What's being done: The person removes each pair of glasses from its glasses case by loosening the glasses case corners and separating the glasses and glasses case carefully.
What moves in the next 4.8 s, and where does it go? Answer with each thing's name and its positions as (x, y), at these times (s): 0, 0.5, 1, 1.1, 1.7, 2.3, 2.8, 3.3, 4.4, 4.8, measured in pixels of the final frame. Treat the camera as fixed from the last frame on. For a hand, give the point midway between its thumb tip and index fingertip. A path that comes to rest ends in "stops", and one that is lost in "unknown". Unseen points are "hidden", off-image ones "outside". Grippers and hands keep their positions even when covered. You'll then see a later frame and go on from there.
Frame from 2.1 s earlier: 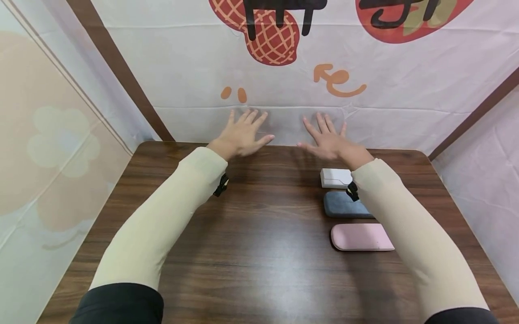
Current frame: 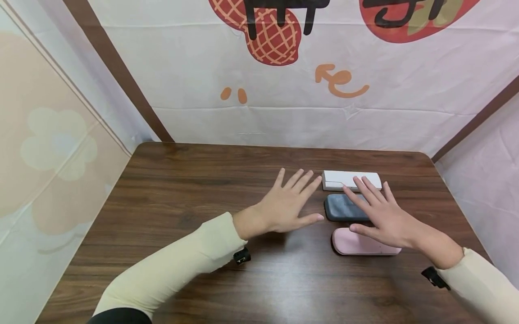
pink glasses case: (363, 242) (363, 242) (363, 242) (363, 242) (363, 242) (364, 238) (364, 238) (362, 238) (360, 236) (354, 233)

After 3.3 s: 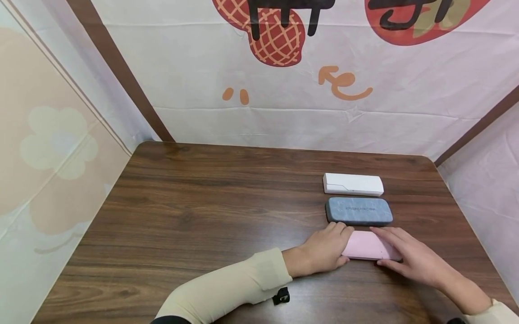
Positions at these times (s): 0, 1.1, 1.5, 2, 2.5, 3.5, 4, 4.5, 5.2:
pink glasses case: (367, 246) (364, 246) (358, 242) (349, 235) (336, 229) (314, 220) (303, 219) (291, 217) (276, 217)
left hand: (339, 244) (334, 244) (330, 240) (321, 233) (309, 226) (289, 217) (279, 215) (267, 214) (253, 214)
right hand: (363, 245) (360, 246) (355, 242) (346, 236) (333, 229) (312, 220) (302, 218) (290, 217) (275, 216)

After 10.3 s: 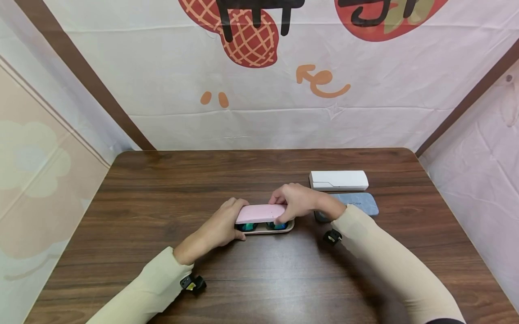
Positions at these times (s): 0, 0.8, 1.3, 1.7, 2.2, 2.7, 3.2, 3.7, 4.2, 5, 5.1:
right hand: (262, 216) (262, 214) (261, 212) (261, 210) (262, 206) (260, 204) (260, 204) (260, 203) (259, 203) (257, 199) (256, 200)

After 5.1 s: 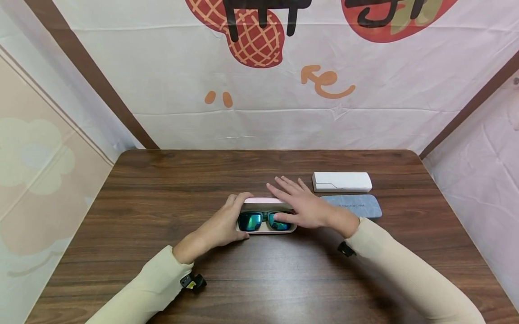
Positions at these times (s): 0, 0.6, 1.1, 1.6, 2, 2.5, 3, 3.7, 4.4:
right hand: (260, 200) (260, 204) (258, 214) (253, 227) (249, 234) (249, 228) (253, 221) stops

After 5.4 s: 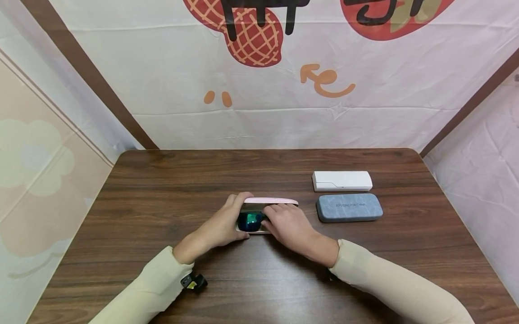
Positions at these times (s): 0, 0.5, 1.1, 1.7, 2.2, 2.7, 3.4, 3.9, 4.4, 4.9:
sunglasses with blue-green mirrored lenses: (264, 221) (263, 220) (263, 220) (263, 220) (267, 219) (275, 220) (269, 239) (260, 256) (252, 268) (249, 272)
right hand: (254, 219) (254, 219) (254, 221) (253, 223) (258, 221) (266, 221) (261, 238) (252, 255) (245, 266) (242, 270)

